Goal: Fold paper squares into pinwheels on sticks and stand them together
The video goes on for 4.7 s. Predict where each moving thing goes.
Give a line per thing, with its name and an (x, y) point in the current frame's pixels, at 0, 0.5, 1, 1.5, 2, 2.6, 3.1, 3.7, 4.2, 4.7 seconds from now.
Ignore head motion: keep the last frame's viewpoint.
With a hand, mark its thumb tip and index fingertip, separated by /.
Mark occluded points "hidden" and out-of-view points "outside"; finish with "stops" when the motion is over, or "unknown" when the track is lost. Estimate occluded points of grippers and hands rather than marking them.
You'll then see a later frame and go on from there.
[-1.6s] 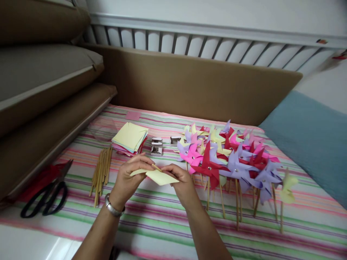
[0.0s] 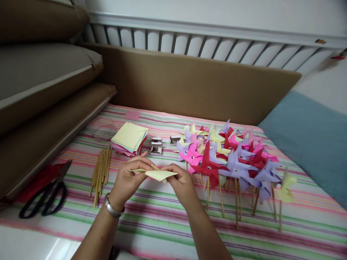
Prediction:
yellow paper pinwheel on a stick: (157, 174) (161, 180) (163, 181) (163, 180) stops
left hand: (154, 173)/(155, 173) (158, 175)/(160, 177) (159, 176)/(161, 176) (159, 175)/(161, 175) (160, 175)/(161, 176) (159, 173)/(161, 175) (160, 174)/(159, 175) stops

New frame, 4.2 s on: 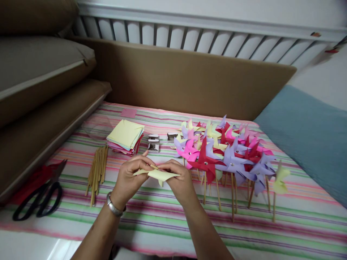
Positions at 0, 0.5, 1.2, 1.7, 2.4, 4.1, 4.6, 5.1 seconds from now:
yellow paper pinwheel on a stick: (159, 175) (159, 175) (159, 175) (159, 175) (152, 167) (322, 175) (274, 160) (274, 160)
left hand: (155, 172)/(154, 173) (155, 172)/(153, 173) (154, 172)/(154, 174) (154, 172)/(154, 175) (151, 168)/(149, 159) unknown
right hand: (159, 172)/(156, 169) (160, 172)/(155, 169) (160, 172)/(155, 169) (161, 173)/(155, 169) (159, 173)/(153, 170) (330, 219)/(322, 218) (290, 188)/(286, 186) unknown

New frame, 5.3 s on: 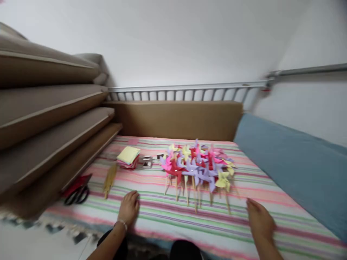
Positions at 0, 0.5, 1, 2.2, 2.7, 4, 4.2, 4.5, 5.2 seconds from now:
yellow paper square with diagonal cuts: (128, 154) (128, 154) (128, 154) (130, 152) (130, 153) (144, 165) (144, 166) (142, 167) (136, 169)
left hand: (136, 200)/(139, 195) (128, 189)/(130, 184) (134, 155)/(130, 151) (127, 149)/(126, 151) (129, 152)/(128, 153) (138, 166)/(138, 168) (138, 166)/(139, 167) (137, 164)/(141, 166) (139, 168)/(139, 166)
right hand: (244, 196)/(242, 198) (148, 180)/(147, 178) (142, 181)/(139, 180) (142, 179)/(139, 178) (141, 179)/(139, 178) (150, 168)/(149, 169) (150, 170)/(151, 172) (149, 171)/(151, 173) (147, 173)/(148, 168)

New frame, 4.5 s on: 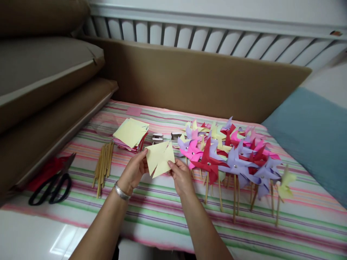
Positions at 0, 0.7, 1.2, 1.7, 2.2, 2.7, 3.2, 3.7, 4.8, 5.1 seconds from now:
yellow paper square with diagonal cuts: (160, 158) (151, 158) (151, 156) (155, 157) (159, 158) (158, 160) (163, 170) (164, 165) (151, 158) (151, 158)
left hand: (148, 149)/(155, 151) (152, 157)/(150, 151) (151, 156)/(150, 151) (157, 159)/(156, 155) (162, 161)/(162, 158) (161, 162)/(160, 158) (166, 171)/(166, 168) (167, 166)/(167, 163) (149, 158)/(150, 155) (150, 158)/(150, 154)
right hand: (169, 161)/(169, 163) (165, 164)/(166, 156) (155, 173)/(147, 169) (156, 169)/(155, 169) (163, 164)/(163, 165) (166, 163)/(168, 158) (166, 172)/(166, 161) (167, 165)/(170, 155) (160, 173)/(156, 168) (162, 171)/(156, 168)

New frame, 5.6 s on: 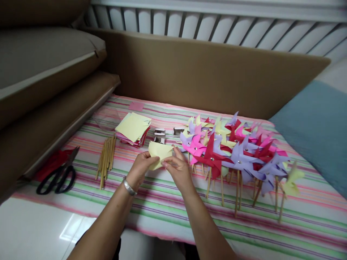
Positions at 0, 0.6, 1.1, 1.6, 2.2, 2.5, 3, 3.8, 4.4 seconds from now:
yellow paper square with diagonal cuts: (159, 155) (162, 158) (165, 165) (170, 174) (170, 161) (166, 160) (151, 153) (160, 159) (158, 157)
left hand: (161, 157)/(161, 155) (166, 161)/(166, 158) (163, 166)/(164, 165) (170, 177)/(171, 175) (172, 162)/(172, 160) (167, 159)/(166, 158) (152, 153)/(152, 150) (161, 158)/(161, 156) (160, 157)/(160, 155)
right hand: (164, 162)/(162, 162) (165, 162)/(165, 163) (171, 161)/(174, 148) (170, 174)/(166, 154) (171, 159)/(178, 146) (169, 158)/(176, 146) (166, 164)/(160, 159) (169, 161)/(166, 161) (164, 166)/(161, 166)

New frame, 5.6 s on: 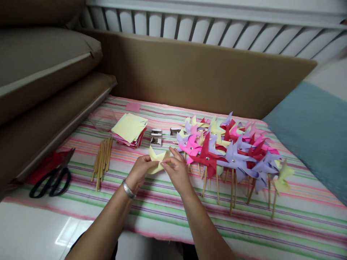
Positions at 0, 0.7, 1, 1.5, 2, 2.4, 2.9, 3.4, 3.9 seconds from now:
yellow paper square with diagonal cuts: (159, 160) (159, 161) (164, 171) (167, 167) (162, 161) (149, 154) (151, 156) (155, 159) (157, 159)
left hand: (162, 162)/(162, 160) (162, 163)/(161, 161) (164, 172)/(165, 171) (164, 162)/(163, 159) (165, 160)/(164, 158) (151, 153)/(151, 152) (155, 157)/(155, 155) (160, 160)/(160, 159) (163, 162)/(162, 159)
right hand: (163, 162)/(162, 165) (163, 163)/(164, 160) (167, 169)/(164, 156) (168, 164)/(168, 154) (164, 159)/(168, 152) (165, 161)/(162, 158) (159, 165)/(157, 166) (162, 162)/(161, 164) (163, 163)/(163, 164)

